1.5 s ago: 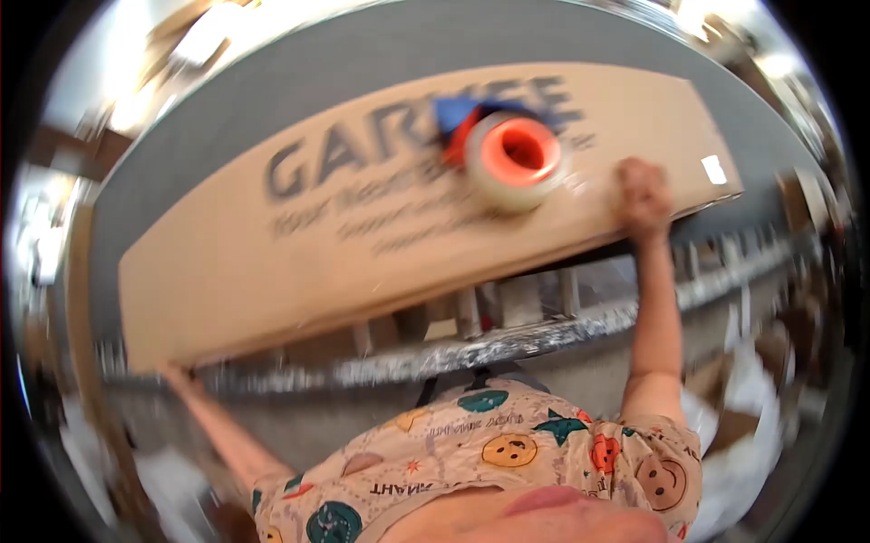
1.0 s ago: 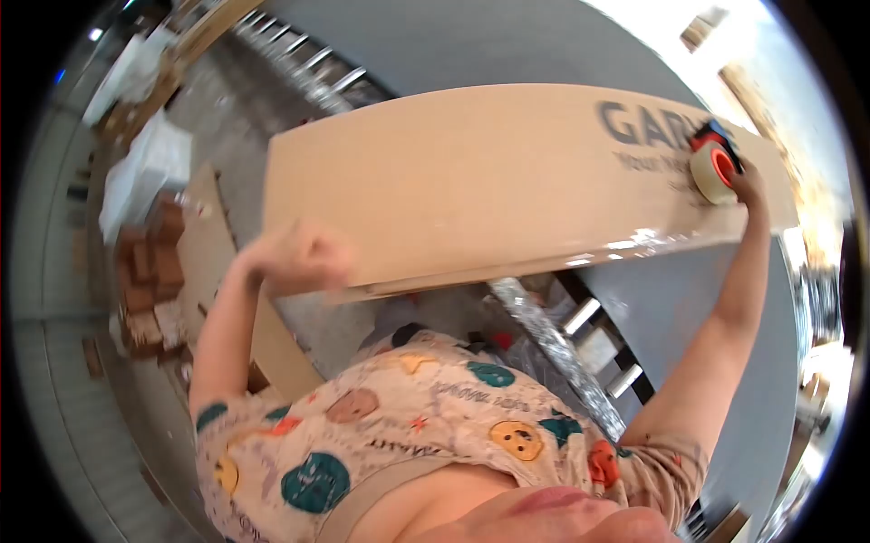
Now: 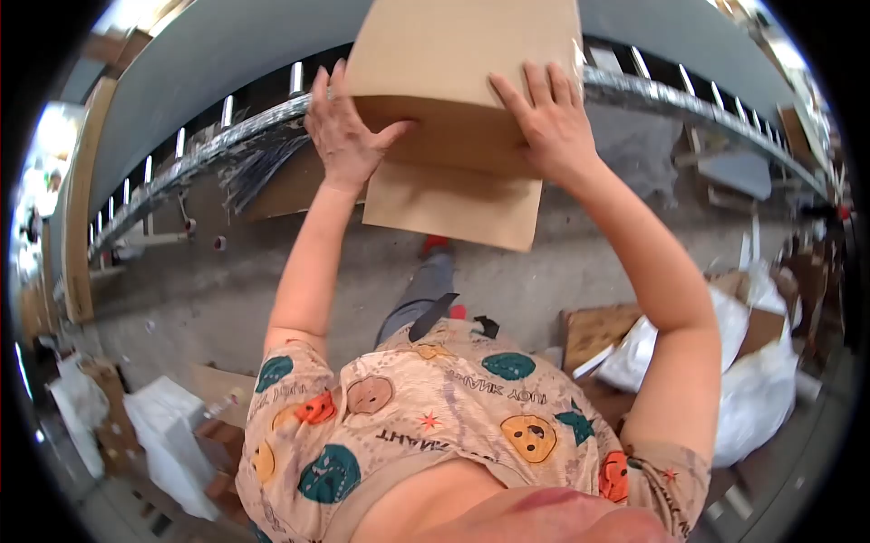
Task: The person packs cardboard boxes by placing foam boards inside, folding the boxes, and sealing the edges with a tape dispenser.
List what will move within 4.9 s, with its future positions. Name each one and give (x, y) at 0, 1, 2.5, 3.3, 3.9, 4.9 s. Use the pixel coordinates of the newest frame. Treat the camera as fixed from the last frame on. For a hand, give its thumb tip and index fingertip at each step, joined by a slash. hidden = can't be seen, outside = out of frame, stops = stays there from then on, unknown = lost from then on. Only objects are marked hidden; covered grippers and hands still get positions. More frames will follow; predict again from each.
long GARVEE cardboard box: (462, 75) (407, 19) (348, 48) (397, 49) (463, 81) (421, 76)
blue and orange tape dispenser: outside outside (254, 38) (546, 202) (616, 189) (308, 169)
left hand: (404, 119)/(368, 78) (405, 130)/(412, 60) (355, 133)/(352, 73) (288, 80)/(282, 55) (410, 93)/(406, 57) (559, 148)/(573, 138)
right hand: (525, 131)/(493, 77) (460, 129)/(458, 133) (305, 21)/(354, 18) (573, 193)/(552, 183) (652, 201)/(636, 183) (319, 159)/(330, 151)

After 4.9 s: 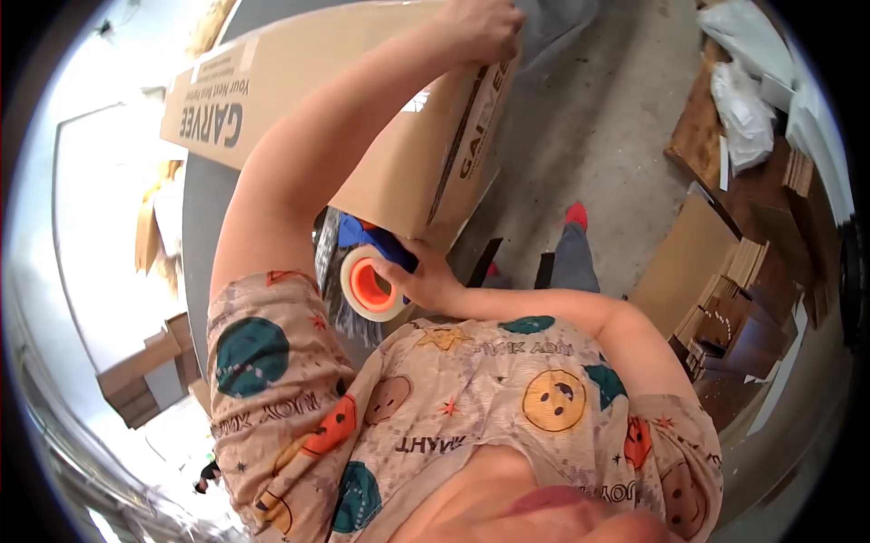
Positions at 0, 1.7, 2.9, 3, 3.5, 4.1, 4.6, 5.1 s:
long GARVEE cardboard box: (367, 129) (351, 174) (290, 174) (219, 131) stops
blue and orange tape dispenser: (377, 271) (397, 341) (680, 85) (672, 51) outside hidden hidden hidden
left hand: (497, 51)/(493, 32) (492, 200)/(507, 169) (406, 6)/(404, 39) outside outside unknown
right hand: (375, 258)/(377, 243) (399, 347)/(410, 311) (691, 88)/(671, 85) (686, 60)/(665, 54) outside unknown

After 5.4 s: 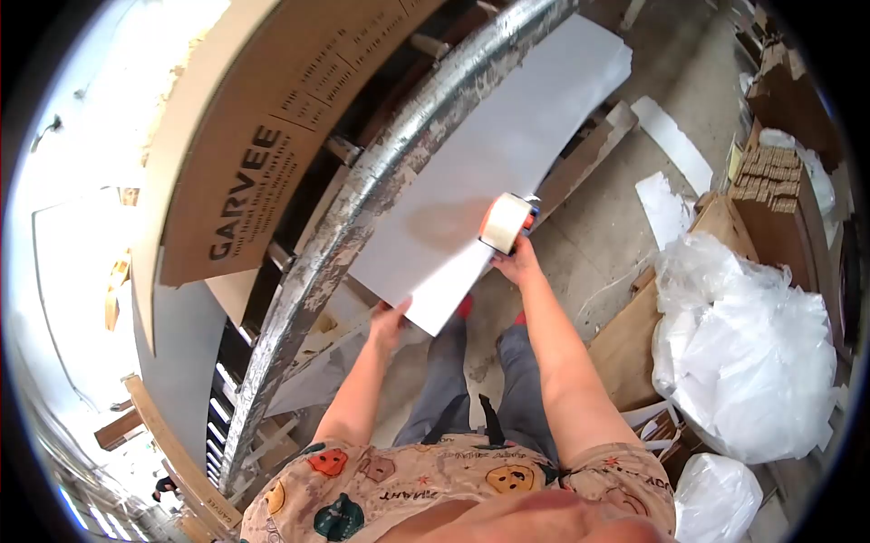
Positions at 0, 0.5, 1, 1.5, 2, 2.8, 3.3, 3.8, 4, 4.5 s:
blue and orange tape dispenser: (507, 223) (655, 266) (670, 330) (102, 142) (83, 188) (720, 157) outside hidden outside hidden
white foam board: (489, 176) (556, 213) (534, 101) (328, 30) (257, 130) outside outside outside outside outside
long GARVEE cardboard box: (265, 136) (265, 136) (213, 118) (161, 183) (396, 15) stops
left hand: (408, 300)/(403, 296) (221, 328)/(196, 295) (63, 294)/(58, 286) (44, 291)/(29, 287) (145, 227)/(150, 198) outside outside outside outside outside
right hand: (508, 230)/(496, 226) (662, 271)/(648, 249) (693, 258)/(669, 160) (167, 79)/(200, 46) (138, 137)/(167, 111) (733, 168)/(732, 166) outside outside outside unknown

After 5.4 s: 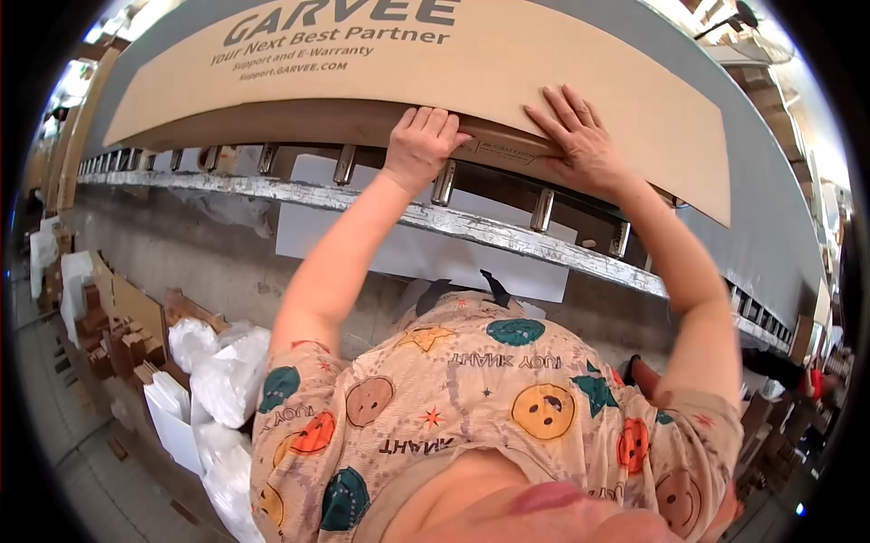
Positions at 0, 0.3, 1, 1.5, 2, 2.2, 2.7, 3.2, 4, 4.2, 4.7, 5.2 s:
blue and orange tape dispenser: (693, 206) (693, 206) (693, 206) (693, 206) (610, 284) (586, 232) (531, 228) (495, 234) (298, 131) (310, 176) (285, 154) (248, 47)
long GARVEE cardboard box: (415, 81) (414, 75) (442, 96) (446, 89) (426, 78) (423, 80) (415, 78) (389, 66) (331, 78) (330, 69) (316, 58) (298, 59)
left hand: (462, 139)/(451, 118) (513, 143)/(525, 103) (526, 149)/(538, 108) (546, 162)/(575, 130) (541, 158)/(565, 133) (532, 156)/(553, 134) (517, 149)/(534, 136) (478, 145)/(498, 97) (272, 117)/(265, 95) (265, 119)/(259, 98) (270, 125)/(257, 89) (177, 135)/(153, 127)
right hand: (546, 154)/(527, 107) (552, 144)/(533, 108) (553, 17)/(557, 14) (657, 214)/(644, 236) (624, 278)/(615, 265) (613, 225)/(627, 206) (520, 234)/(555, 213) (486, 226)/(510, 202) (252, 133)/(287, 109) (280, 177)/(312, 155) (219, 157)/(234, 134) (185, 111)/(178, 83)

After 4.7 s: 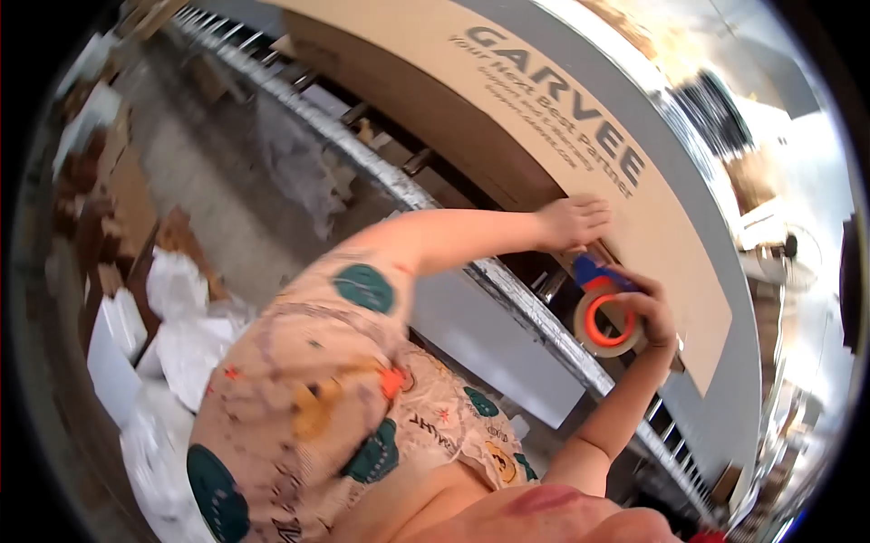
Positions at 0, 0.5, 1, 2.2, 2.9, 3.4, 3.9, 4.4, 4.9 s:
blue and orange tape dispenser: (608, 307) (622, 171) (594, 167) (594, 167) (594, 167) (594, 167) (563, 134) (398, 21) (299, 156)
long GARVEE cardboard box: (530, 143) (504, 119) (476, 96) (430, 69) (430, 70) (435, 74) (416, 61) (377, 43) (379, 44)
left hand: (582, 250)/(612, 224) (454, 129)/(438, 88) (423, 108)/(427, 84) (363, 66)/(368, 35) (402, 77)/(403, 58) (398, 78)/(414, 54) (390, 75)/(400, 47) (347, 50)/(355, 33) (332, 43)/(343, 32)
right hand: (623, 302)/(611, 270) (541, 152)/(556, 113) (524, 140)/(515, 114) (442, 49)/(463, 34) (486, 12)/(506, 17) (475, 17)/(491, 15) (551, 125)/(548, 145) outside (288, 129)/(311, 141)

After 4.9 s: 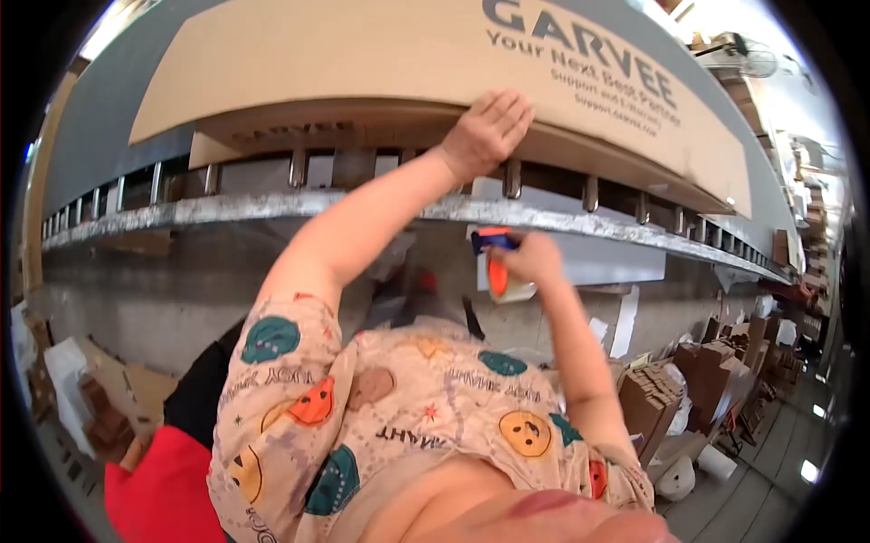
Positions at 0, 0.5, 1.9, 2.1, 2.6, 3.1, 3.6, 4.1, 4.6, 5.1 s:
blue and orange tape dispenser: (502, 263) (559, 135) (234, 164) (259, 185) (324, 175) (301, 169) (262, 122) (203, 119) (683, 191) (717, 208)
long GARVEE cardboard box: (496, 88) (463, 95) (294, 77) (302, 67) (361, 74) (361, 74) (361, 74) (397, 61) (591, 110) (581, 106)
left hand: (513, 131)/(529, 113) (497, 127)/(511, 109) (204, 136)/(198, 118) (211, 136)/(210, 114) (238, 164)/(223, 142) (183, 159)/(240, 156) (141, 145)/(142, 145) (171, 93)/(132, 126) (539, 84)/(518, 67) (702, 194)/(712, 175)
right hand: (490, 253)/(511, 244) (545, 116)/(560, 114) (182, 181)/(213, 148) (217, 177)/(249, 157) (292, 194)/(302, 124) (306, 218)/(262, 162) (261, 160)/(204, 132) (190, 171)/(180, 150) (695, 221)/(703, 194) (721, 230)/(728, 207)

